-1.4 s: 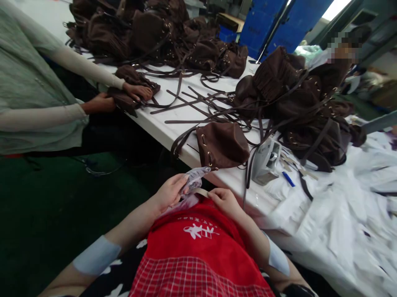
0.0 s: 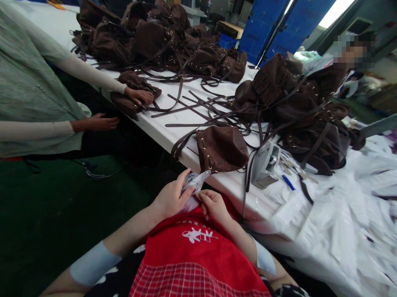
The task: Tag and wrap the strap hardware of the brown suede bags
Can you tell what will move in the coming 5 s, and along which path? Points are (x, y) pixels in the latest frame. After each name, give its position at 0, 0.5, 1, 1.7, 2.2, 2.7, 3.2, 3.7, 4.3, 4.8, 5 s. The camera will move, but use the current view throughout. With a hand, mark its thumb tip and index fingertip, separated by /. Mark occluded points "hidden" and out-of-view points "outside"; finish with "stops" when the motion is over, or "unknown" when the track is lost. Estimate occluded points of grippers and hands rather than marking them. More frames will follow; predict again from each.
coiled strap in white wrapping: (195, 182) (198, 184) (196, 186) (195, 179) (190, 183) (191, 182) (191, 181) (200, 178) (210, 178) (212, 179) (213, 179)
small cardboard strip: (197, 195) (190, 179) (188, 174) (186, 170) hidden hidden hidden hidden hidden hidden hidden
left hand: (192, 185)/(189, 170) (196, 190)/(191, 169) (197, 186)/(200, 181) (194, 178)/(189, 187) unknown
right hand: (200, 193)/(197, 199) (198, 189)/(196, 195) (196, 185)/(195, 193) (199, 198)/(192, 194) (195, 184)/(191, 184) (198, 183)/(195, 183) (199, 184)/(196, 184) (215, 189)/(209, 174) (278, 173)/(270, 175) (274, 182)/(271, 186) (271, 182)/(269, 187)

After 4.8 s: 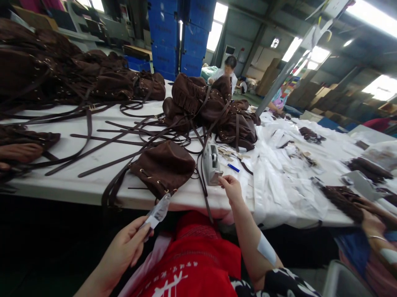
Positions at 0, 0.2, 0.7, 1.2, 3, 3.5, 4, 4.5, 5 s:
brown suede drawstring bag: (164, 167) (164, 167) (164, 167) (164, 167) (165, 159) stops
coiled strap in white wrapping: (158, 213) (158, 213) (159, 213) (157, 214) (184, 188) stops
white tissue strip: hidden hidden hidden hidden hidden (240, 194) (214, 179) (159, 236) (157, 244)
brown strap with gold buckle: (112, 194) (112, 194) hidden hidden (122, 190) (135, 201) stops
left hand: (152, 224)/(153, 224) (154, 221)/(155, 223) (161, 223)/(167, 220) (161, 223)/(166, 224) (124, 197)/(116, 202) (127, 207)/(124, 212) (170, 221)/(170, 230) (140, 212)/(156, 211) (152, 228)/(163, 223)
right hand: (220, 177)/(221, 181) (219, 177)/(221, 181) (182, 207)/(186, 210) (163, 222)/(172, 226) (229, 178)/(227, 181) (242, 174)/(241, 172) (212, 189)/(212, 191) (165, 245)/(168, 247) (163, 242)/(165, 242)

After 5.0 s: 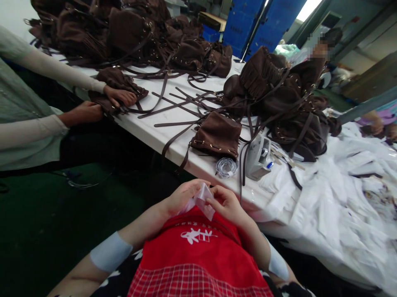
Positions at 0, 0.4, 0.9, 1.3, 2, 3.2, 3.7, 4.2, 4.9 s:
white tissue strip: (202, 200) (203, 186) (200, 197) (187, 193) (157, 197) (160, 209) (195, 201) stops
blue lighter: (269, 165) (269, 165) (269, 165) (269, 165) (269, 165) (269, 165) (269, 165) (270, 166) (247, 175)
brown strap with gold buckle: (185, 159) (185, 159) (185, 159) (185, 159) (184, 180) (186, 184) (191, 179) (188, 178) (195, 180)
left hand: (204, 186)/(208, 187) (199, 194)/(191, 195) (198, 199)/(199, 202) (187, 197)/(184, 202) (161, 192)/(162, 195) (166, 212)/(167, 211) (188, 207)/(186, 207) (188, 201)/(187, 206) (188, 202)/(187, 205)
right hand: (207, 201)/(207, 202) (221, 187)/(222, 186) (216, 186)/(210, 189) (186, 179)/(185, 174) (181, 190)/(177, 183) (186, 198)/(181, 182) (205, 190)/(204, 183) (271, 168)/(273, 168) unknown

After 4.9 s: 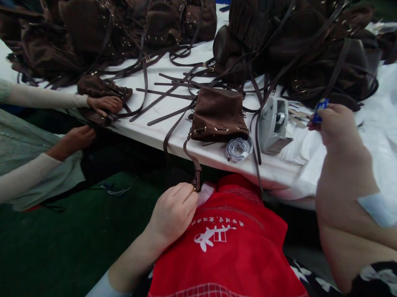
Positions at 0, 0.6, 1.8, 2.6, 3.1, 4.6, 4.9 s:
white tissue strip: (204, 194) (206, 196) (205, 199) (205, 200) (204, 199) (206, 196) (200, 206)
blue lighter: (261, 152) (219, 179) (212, 183) (213, 190) (214, 193) (218, 179) (214, 177)
brown strap with gold buckle: (197, 173) (201, 174) (203, 177) (202, 178) (203, 177) (204, 177) (200, 181)
left hand: (195, 198)/(196, 202) (197, 197)/(194, 203) (199, 198)/(196, 204) (199, 198)/(196, 203) (199, 198)/(198, 199) (198, 201)/(198, 202) (198, 210)/(199, 215)

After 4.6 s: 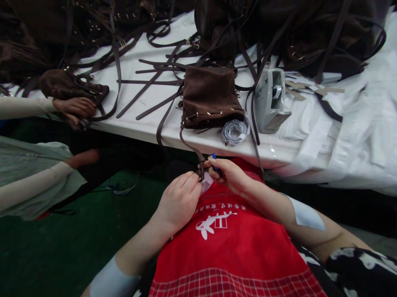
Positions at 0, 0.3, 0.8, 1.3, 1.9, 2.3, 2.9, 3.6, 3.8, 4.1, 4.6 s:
white tissue strip: (206, 183) (200, 193) (197, 201) (198, 210) (208, 185) (205, 188) (179, 230) (197, 192) stops
blue lighter: (216, 165) (211, 163) (215, 170) (215, 182) (208, 173) (204, 173) (189, 162) (197, 171) (195, 176) (194, 176) (204, 175)
brown strap with gold buckle: (201, 165) (197, 169) (199, 169) (197, 168) (194, 170) (193, 171) (180, 180) (180, 178) (182, 177) (184, 178) (179, 175)
left hand: (198, 189)/(199, 190) (198, 198)/(200, 202) (197, 199)/(203, 205) (205, 177)/(210, 176) (201, 179)/(202, 178) (199, 180)/(202, 178) (187, 187)/(185, 201) (184, 190)/(186, 195) (183, 190)/(186, 192) stops
right hand: (209, 160)/(206, 169) (200, 171)/(205, 175) (201, 181)/(204, 182) (208, 185)/(209, 185) (202, 159)/(213, 177) (198, 161)/(208, 180) (181, 171)/(183, 176) (189, 159)/(200, 179) (188, 165)/(201, 184) (187, 166)/(199, 185) (199, 178)/(201, 180)

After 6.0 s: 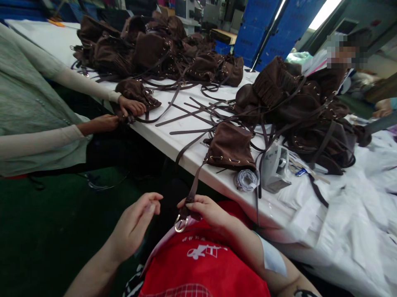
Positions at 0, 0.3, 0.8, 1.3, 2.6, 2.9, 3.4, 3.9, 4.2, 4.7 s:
white tissue strip: (149, 209) (150, 205) (153, 230) (178, 199) (172, 210) (169, 213) (174, 210) (171, 211) (175, 211) (176, 209)
brown strap with gold buckle: (188, 204) (186, 210) (182, 185) (192, 202) (194, 189) (195, 189) (197, 189) (197, 191) (197, 192) (195, 194)
left hand: (158, 207)/(163, 201) (156, 201)/(160, 192) (163, 195)/(163, 192) (175, 187)/(179, 175) (181, 207)/(176, 216) (181, 206)/(176, 213) (183, 210)/(177, 214) (182, 207)/(178, 212) (184, 211)/(178, 217) (185, 208)/(179, 215)
right hand: (185, 206)/(180, 206) (187, 211)/(185, 209) (172, 192)/(176, 192) (173, 212)/(177, 212) (187, 195)/(184, 189) (189, 195)/(185, 190) (191, 194)/(187, 189) (190, 196)/(186, 191) (191, 197)/(186, 192) (188, 200)/(183, 196)

